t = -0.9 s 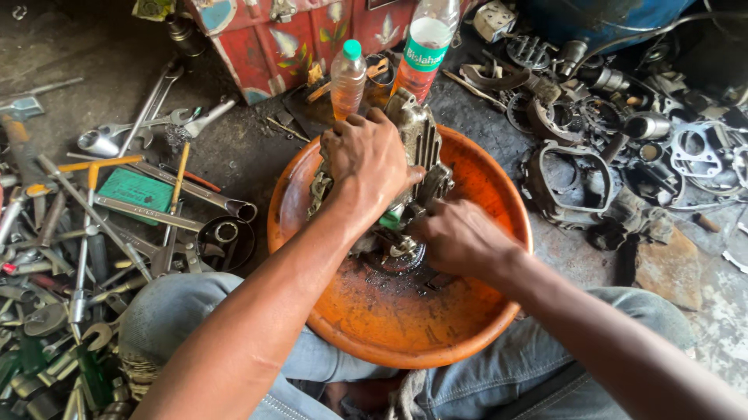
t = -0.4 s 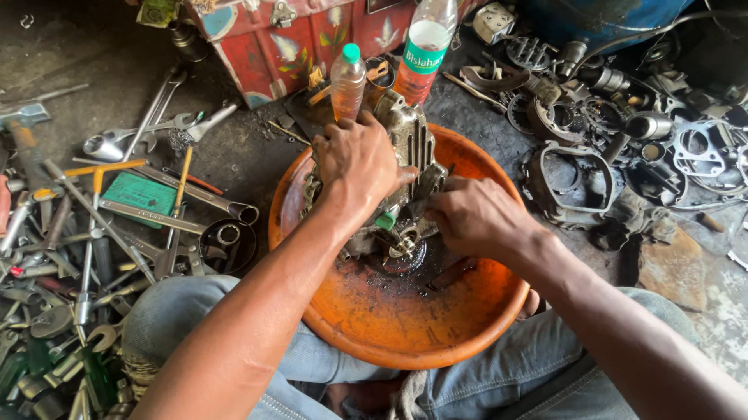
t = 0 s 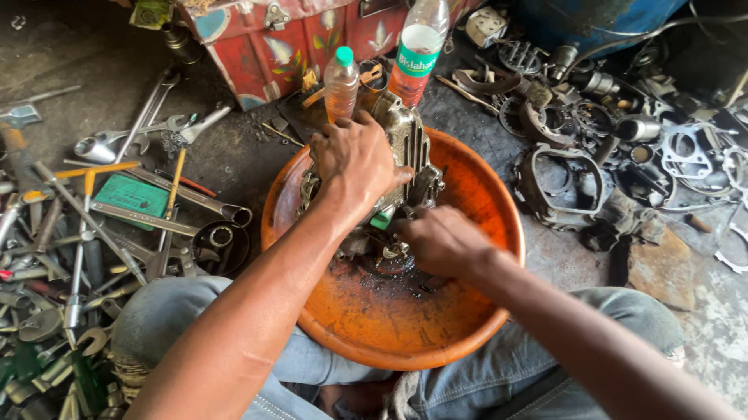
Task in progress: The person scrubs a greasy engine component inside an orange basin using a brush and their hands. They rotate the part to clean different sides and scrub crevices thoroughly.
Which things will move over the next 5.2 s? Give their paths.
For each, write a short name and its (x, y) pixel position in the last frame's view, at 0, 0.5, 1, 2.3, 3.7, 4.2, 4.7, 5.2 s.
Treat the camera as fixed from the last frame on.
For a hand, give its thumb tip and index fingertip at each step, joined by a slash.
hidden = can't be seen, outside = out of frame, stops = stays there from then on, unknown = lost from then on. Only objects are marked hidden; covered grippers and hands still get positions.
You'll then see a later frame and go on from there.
greasy metal engine cylinder head: (378, 184) (379, 184) (380, 182) (380, 176) (389, 174) (391, 176) (385, 177) (381, 175)
small dark scrubbing brush: (397, 231) (424, 223) (403, 230) (411, 224) (419, 213) (430, 204) (422, 188) (436, 205)
left hand: (415, 177)/(355, 118) (413, 178)/(351, 121) (412, 171)/(351, 117) (411, 166)/(346, 114) (429, 163)/(375, 113) (430, 159)/(375, 97) (422, 166)/(360, 99) (416, 162)/(355, 105)
right hand: (425, 231)/(417, 233) (417, 229)/(423, 233) (408, 229)/(400, 225) (417, 227)/(413, 223) (425, 214)/(420, 209) (434, 203)/(437, 205) (428, 205)/(422, 200) (438, 229)/(426, 224)

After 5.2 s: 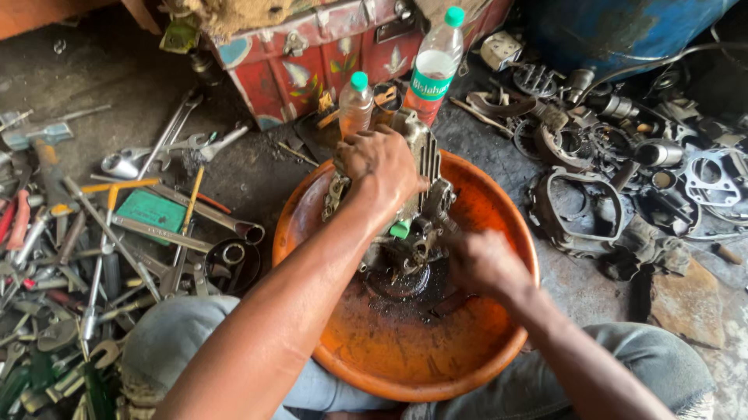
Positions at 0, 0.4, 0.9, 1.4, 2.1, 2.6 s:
small dark scrubbing brush: (448, 230) (442, 218) (448, 229) (436, 237) (433, 235) (444, 226)
right hand: (450, 253)/(438, 248) (444, 235)/(447, 213) (451, 220)/(463, 245) (445, 227)/(452, 243) (440, 240)/(448, 251) (451, 234)/(453, 246)

